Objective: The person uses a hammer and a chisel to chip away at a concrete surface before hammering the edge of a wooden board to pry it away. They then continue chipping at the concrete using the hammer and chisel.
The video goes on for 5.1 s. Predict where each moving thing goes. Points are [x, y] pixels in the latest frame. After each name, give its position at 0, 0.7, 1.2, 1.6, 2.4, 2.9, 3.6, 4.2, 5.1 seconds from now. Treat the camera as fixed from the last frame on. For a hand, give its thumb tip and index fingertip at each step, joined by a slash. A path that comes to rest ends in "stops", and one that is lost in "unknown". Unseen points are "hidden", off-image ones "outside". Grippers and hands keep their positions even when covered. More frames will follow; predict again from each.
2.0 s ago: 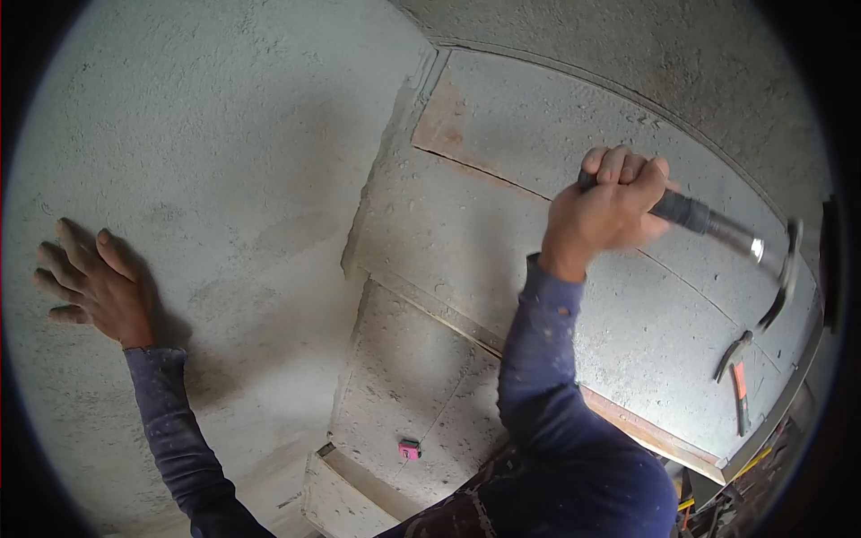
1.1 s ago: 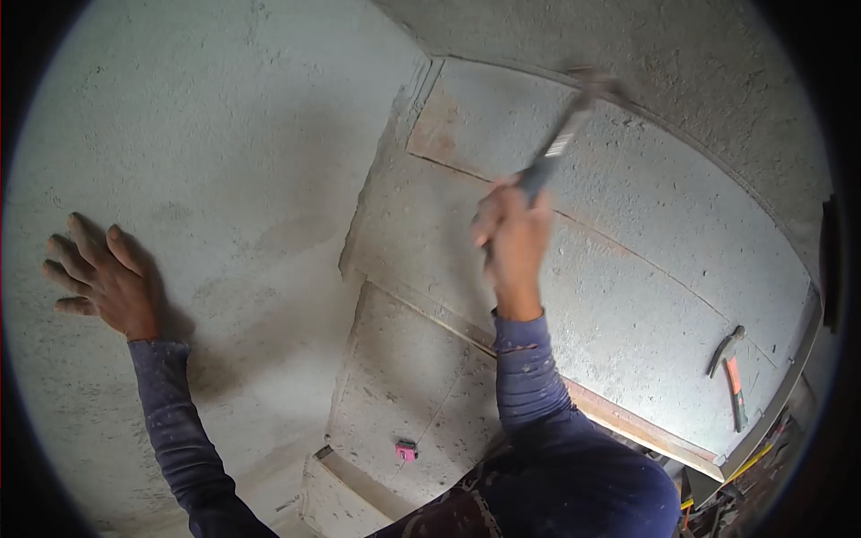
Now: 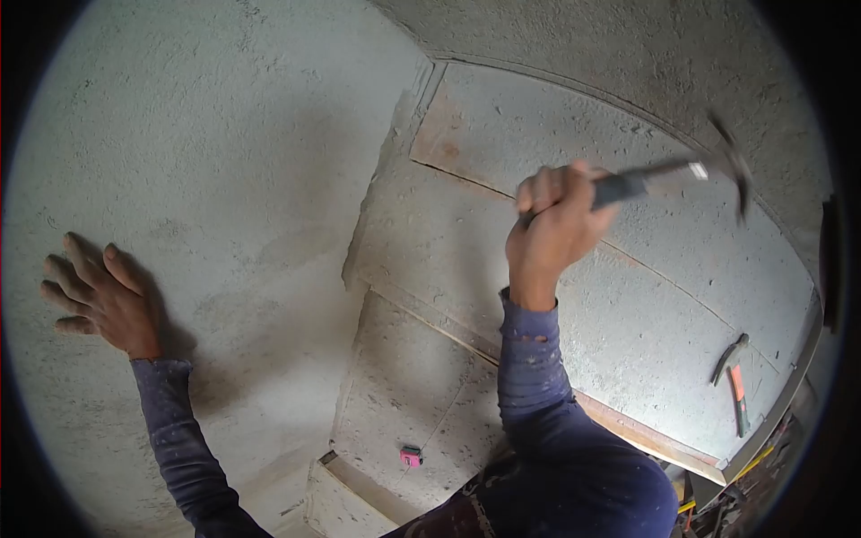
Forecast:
steel claw hammer with dark grip: [646, 180] [417, 145] [417, 147] [689, 213] [562, 155] [570, 151] [547, 159] [421, 162] [474, 128]
right hand: [553, 160]/[552, 163] [415, 173]/[424, 166] [422, 182]/[437, 180] [594, 155]/[589, 157] [496, 189]/[502, 192] [496, 181]/[498, 177] [458, 152]/[465, 153] [406, 200]/[409, 199] [468, 148]/[476, 154]

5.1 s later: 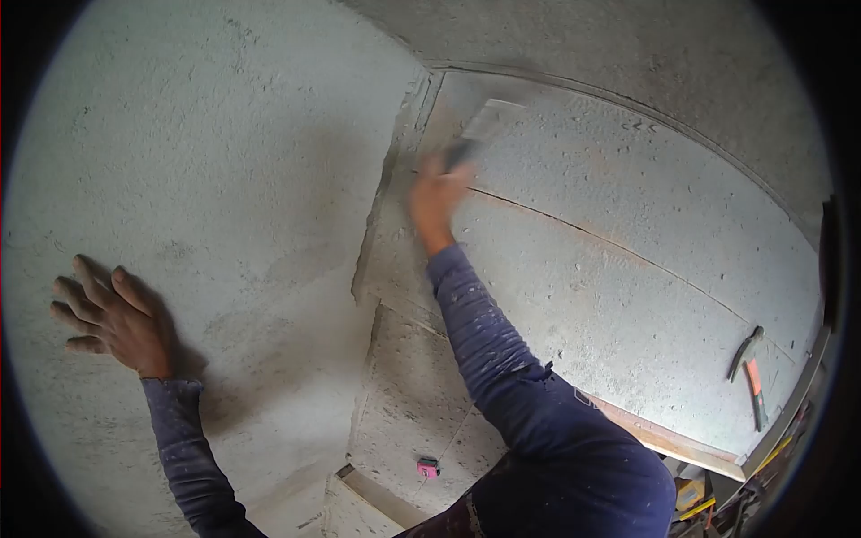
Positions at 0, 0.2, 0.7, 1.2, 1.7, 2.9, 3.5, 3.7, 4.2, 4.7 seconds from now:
steel claw hammer with dark grip: [474, 136] [506, 146] [480, 151] [469, 155] [440, 157] [639, 197] [664, 237] [434, 130] [412, 134] [421, 131]
right hand: [469, 157]/[477, 162] [472, 188]/[476, 187] [453, 191]/[458, 190] [444, 184]/[444, 186] [419, 193]/[424, 198] [557, 176]/[558, 182] [564, 155]/[561, 155] [411, 166]/[419, 164] [389, 170]/[398, 171] [417, 154]/[422, 154]

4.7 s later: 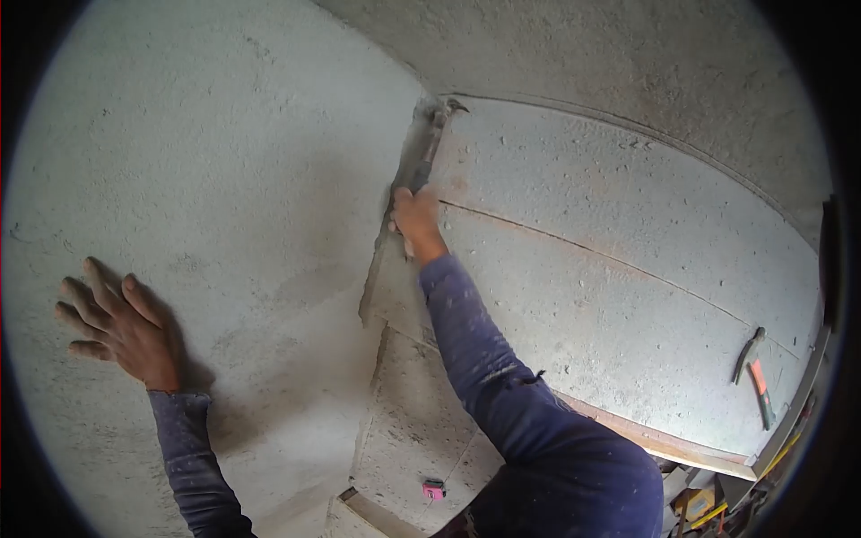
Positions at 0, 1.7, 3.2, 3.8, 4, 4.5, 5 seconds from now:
steel claw hammer with dark grip: [429, 155] [435, 166] [473, 169] [432, 190] [592, 173] [538, 167] [532, 153]
right hand: [425, 177]/[430, 178] [409, 203]/[416, 206] [440, 197]/[475, 191] [415, 237]/[418, 236] [527, 210]/[533, 217] [487, 218]/[495, 214] [468, 191]/[471, 188]

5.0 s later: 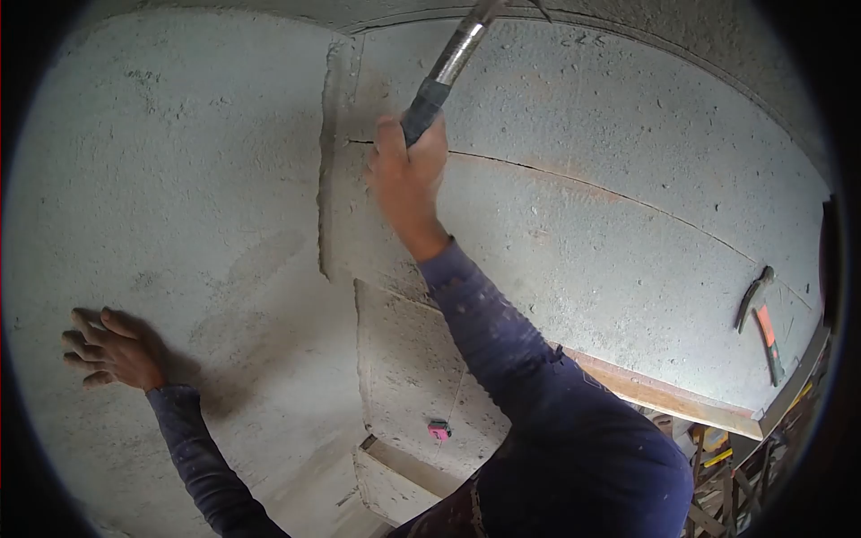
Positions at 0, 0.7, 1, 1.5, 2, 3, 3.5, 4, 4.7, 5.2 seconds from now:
steel claw hammer with dark grip: [444, 71] [528, 384] [680, 463] [725, 471] [781, 433] [768, 414] hidden hidden hidden hidden
claw hammer with orange and black handle: [766, 324] [766, 324] [766, 324] [768, 331] [743, 310] [560, 271] [569, 282] stops
left hand: [110, 310]/[69, 309] [102, 350]/[72, 345] [290, 314]/[258, 287] [751, 352]/[774, 338] [721, 316]/[742, 307] [523, 284]/[526, 257] unknown
right hand: [371, 133]/[383, 126] [537, 430]/[553, 417] [647, 493]/[651, 488] [697, 488]/[689, 486] [759, 455]/[755, 445] [742, 434]/[740, 425] unknown

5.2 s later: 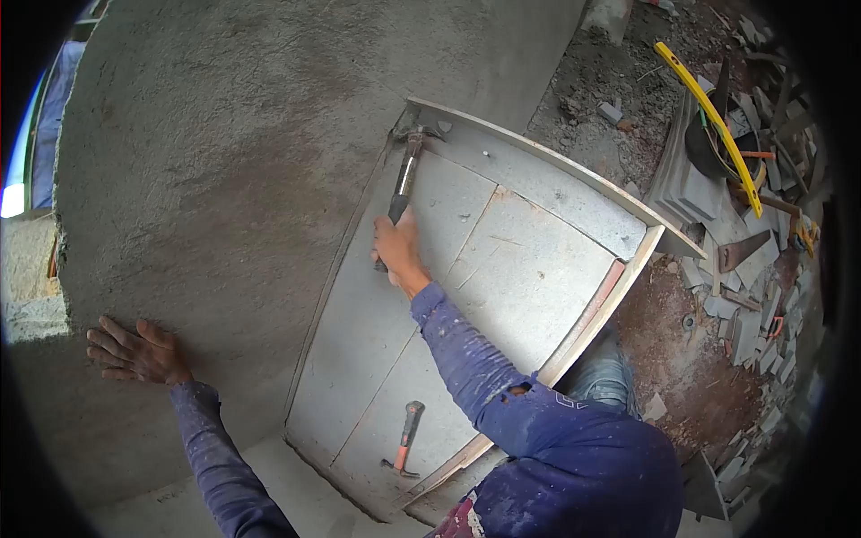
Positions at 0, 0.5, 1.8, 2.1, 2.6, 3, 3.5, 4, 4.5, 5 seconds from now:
steel claw hammer with dark grip: [404, 184] [397, 203] [478, 151] [428, 102] [423, 135] [395, 247] [463, 266] [467, 249] [478, 254] [479, 262]
right hand: [376, 214]/[388, 212] [372, 234]/[385, 232] [499, 131]/[480, 111] [444, 82]/[421, 64] [440, 121]/[426, 94] [424, 257]/[402, 216] [467, 252]/[441, 214] [485, 235]/[460, 189] [474, 232]/[450, 188] [495, 249]/[471, 200]

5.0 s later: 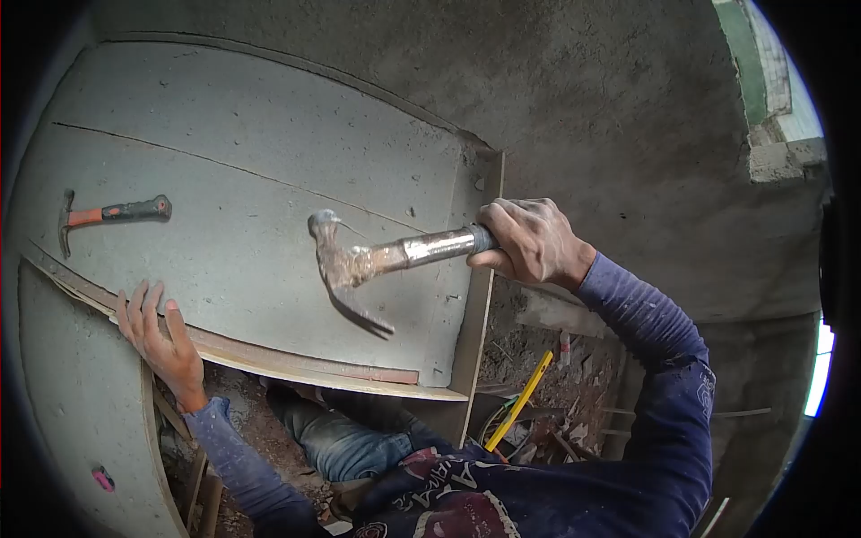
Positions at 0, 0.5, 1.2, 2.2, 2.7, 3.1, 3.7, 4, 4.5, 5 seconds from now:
steel claw hammer with dark grip: [433, 247] [411, 228] [489, 151] [489, 156] [462, 140] [397, 272] [482, 148] [375, 260] [401, 227] [381, 242]
right hand: [470, 263]/[494, 231] [457, 255]/[478, 225] [500, 167]/[524, 170] [497, 183]/[520, 174] [478, 159]/[508, 161] [417, 272]/[425, 218] [498, 170]/[522, 172] [418, 274]/[442, 232] [438, 237]/[470, 213] [421, 258]/[446, 219]

